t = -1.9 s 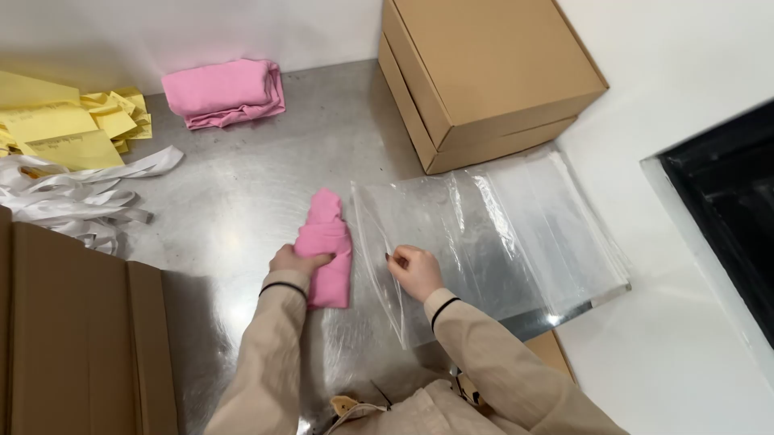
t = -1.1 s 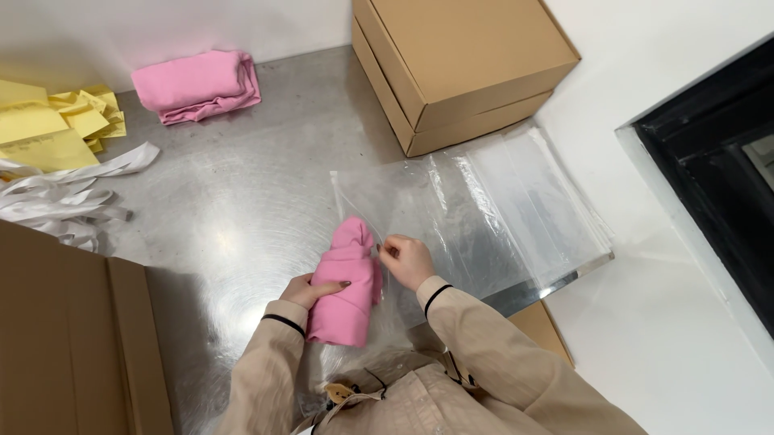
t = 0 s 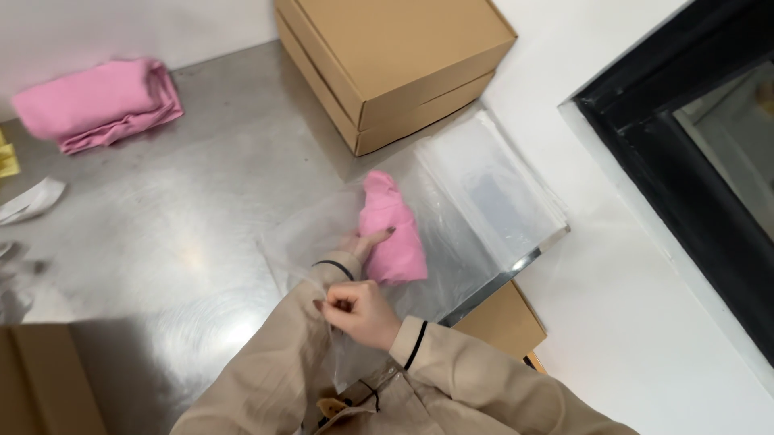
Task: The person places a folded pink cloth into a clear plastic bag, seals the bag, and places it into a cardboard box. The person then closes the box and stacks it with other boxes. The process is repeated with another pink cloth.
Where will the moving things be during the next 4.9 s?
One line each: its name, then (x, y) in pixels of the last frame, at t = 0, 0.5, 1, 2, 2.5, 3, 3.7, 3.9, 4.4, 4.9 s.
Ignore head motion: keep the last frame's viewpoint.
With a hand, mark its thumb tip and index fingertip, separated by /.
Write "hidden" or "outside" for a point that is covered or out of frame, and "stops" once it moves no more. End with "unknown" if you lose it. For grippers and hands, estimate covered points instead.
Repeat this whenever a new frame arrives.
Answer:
rolled pink cloth: (391, 230) (444, 198) (407, 200) stops
clear plastic zip bag: (375, 254) (396, 221) (387, 252) (374, 255) (360, 252) (348, 247) (348, 254) (359, 253) (367, 265) (363, 254)
left hand: (391, 232)/(364, 228) (446, 215)/(434, 203) (279, 251)/(284, 252) (264, 213)/(264, 218) (266, 220)/(266, 229) (286, 318)/(286, 327) (299, 358)/(298, 358) (293, 325)/(293, 332) (294, 336)/(293, 343) (278, 306)/(276, 314)
right hand: (323, 305)/(333, 317) (337, 272)/(367, 287) (316, 293)/(325, 301) (248, 203)/(249, 208) (243, 191)/(246, 195) (241, 167)/(247, 169) (269, 176)/(272, 150) (360, 226)/(367, 196) (344, 256)/(356, 220) (324, 247)/(336, 210)

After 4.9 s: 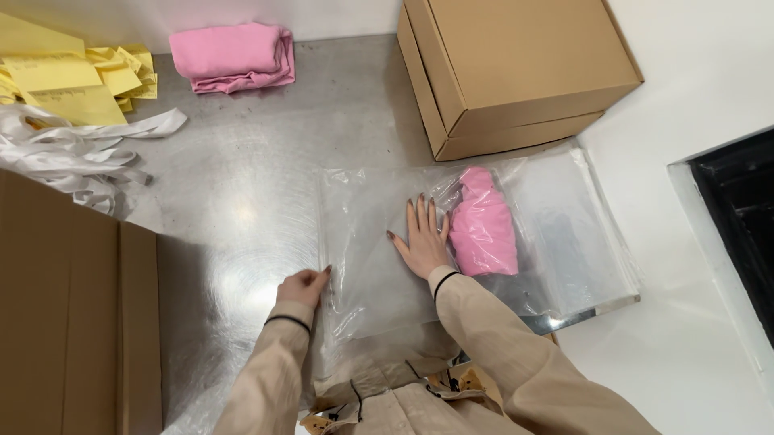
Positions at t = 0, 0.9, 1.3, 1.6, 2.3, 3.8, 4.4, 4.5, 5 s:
rolled pink cloth: (484, 225) (484, 225) (457, 230) (457, 230) (453, 221) (465, 241) (579, 236) (579, 235) (579, 228)
clear plastic zip bag: (422, 251) (421, 254) (398, 264) (386, 263) (462, 233) (460, 242) (579, 238) (582, 241) (589, 236)
left hand: (331, 274)/(326, 281) (329, 261)/(321, 275) (295, 279)/(290, 293) (289, 270)/(285, 283) (523, 223)/(509, 227) (471, 274)/(425, 243) (590, 274)/(560, 238) (581, 275)/(556, 242) (464, 116)/(442, 126)
right hand: (389, 233)/(409, 202) (381, 211)/(392, 182) (384, 286)/(391, 251) (396, 280)/(405, 241) (567, 258)/(536, 242) (495, 253)/(495, 249) (624, 247)/(641, 236) (617, 251)/(653, 229) (589, 235)/(606, 216)

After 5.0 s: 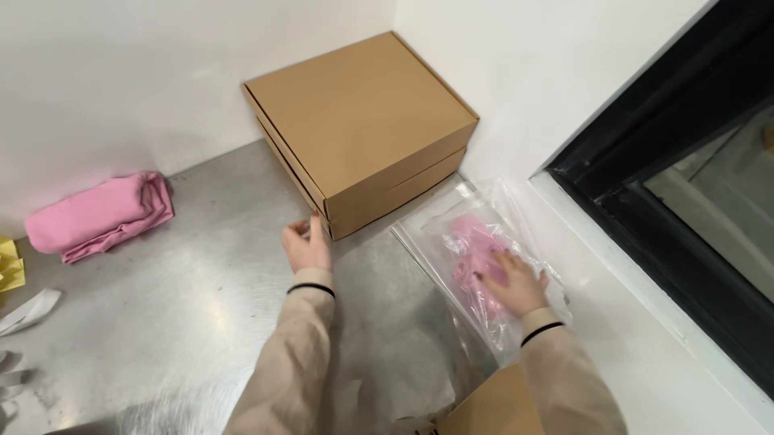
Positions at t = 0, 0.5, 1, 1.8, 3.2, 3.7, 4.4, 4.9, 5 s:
brown cardboard mailer box: (360, 121) (359, 121) (359, 124) (358, 126) (229, 332) (239, 313) (243, 296) stops
left hand: (316, 213)/(305, 225) (320, 182)/(297, 198) (321, 178)/(294, 190) (306, 173)/(288, 188) outside outside outside outside outside
right hand: (477, 276)/(488, 251) (479, 187)/(491, 157) (457, 127)/(476, 125) (470, 116)/(476, 116) (327, 340)/(333, 316) (319, 343)/(342, 330) (308, 346)/(336, 329) (308, 379)/(338, 344) (321, 371)/(338, 339)

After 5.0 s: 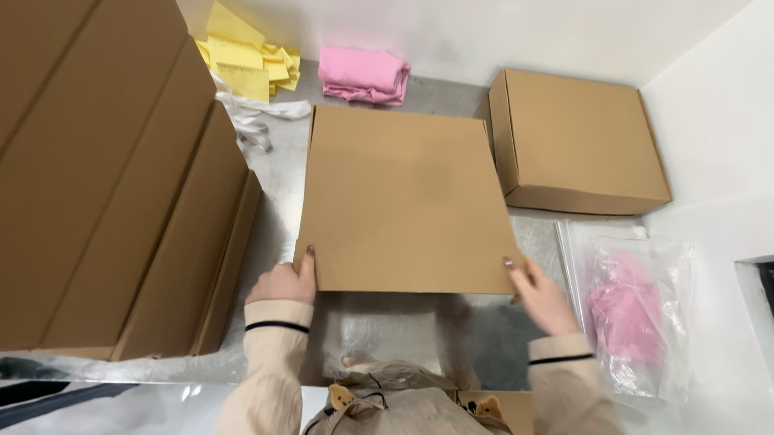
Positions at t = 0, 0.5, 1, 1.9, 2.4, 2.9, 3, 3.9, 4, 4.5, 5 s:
rolled pink cloth: (625, 309) (625, 309) (625, 309) (625, 309) (625, 309) (631, 312) (636, 313) (620, 360) (628, 353) (448, 199) (401, 179)
clear plastic zip bag: (634, 318) (634, 318) (634, 318) (634, 318) (634, 318) (633, 318) (638, 319) (631, 364) (639, 355) (447, 187) (405, 171)
brown cardboard mailer box: (404, 196) (410, 168) (411, 160) (392, 165) stops
left hand: (314, 250)/(298, 277) (297, 67)/(206, 13) (333, 24)/(293, 12) (421, 120)/(413, 100) (600, 280)/(585, 275) (611, 255)/(583, 242) (609, 257)/(595, 252) (591, 305)/(580, 304) (588, 298)/(574, 298) (383, 188)/(375, 190) (367, 181)/(342, 150)
right hand: (508, 268)/(516, 259) (580, 118)/(627, 99) (547, 35)/(613, 19) (538, 215)/(548, 194) (678, 394)/(691, 423) (674, 380)/(668, 400) (673, 383)/(677, 401) (680, 423)/(701, 424) (708, 420)/(729, 414) (528, 198)/(537, 174) (465, 168)/(483, 148)

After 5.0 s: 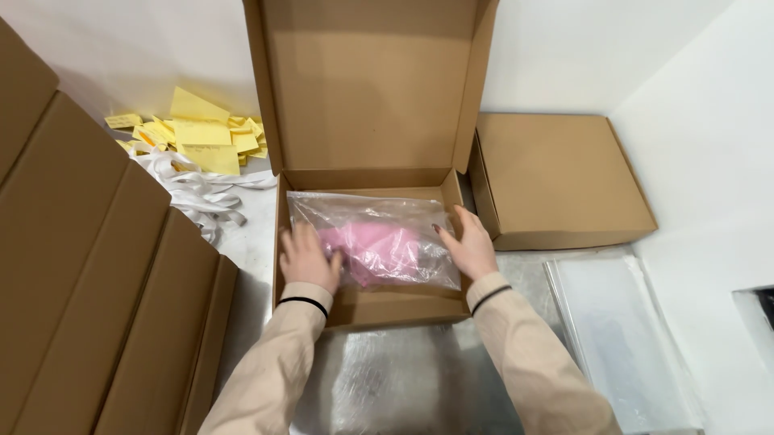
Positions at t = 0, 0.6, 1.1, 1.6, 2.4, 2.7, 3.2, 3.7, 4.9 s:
brown cardboard mailer box: (369, 211) (369, 211) (376, 210) (382, 208) (378, 263) (379, 263) (378, 263) (386, 274) (414, 246)
left hand: (338, 255)/(309, 226) (354, 270)/(339, 239) (282, 104)/(246, 104) (275, 161)/(273, 167) (245, 357)/(248, 319) (267, 392)/(295, 341) (292, 396)/(259, 325) (269, 327)/(251, 291) (266, 253)/(272, 261)
right hand: (438, 231)/(454, 207) (403, 264)/(402, 235) (460, 103)/(478, 105) (483, 150)/(486, 163) (524, 325)/(523, 284) (511, 348)/(498, 311) (498, 358)/(507, 298) (524, 297)/(513, 268) (600, 228)/(599, 267)

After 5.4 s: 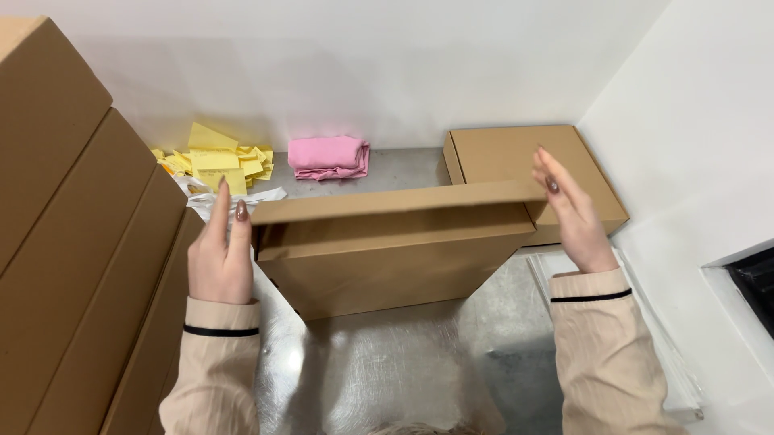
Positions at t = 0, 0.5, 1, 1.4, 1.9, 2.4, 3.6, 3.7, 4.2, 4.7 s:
brown cardboard mailer box: (391, 248) (385, 240) (388, 259) (393, 289) (378, 264) (375, 262) outside outside outside hidden
left hand: (239, 205)/(225, 180) (363, 210)/(356, 181) (309, 252)/(289, 222) (321, 331)/(298, 289) (336, 313)/(320, 285) (331, 290)/(313, 263) outside outside outside unknown
right hand: (551, 185)/(540, 153) (372, 211)/(376, 180) (481, 227)/(505, 198) (496, 304)/(529, 271) (434, 298)/(454, 274) (426, 275)/(447, 250) outside outside outside unknown

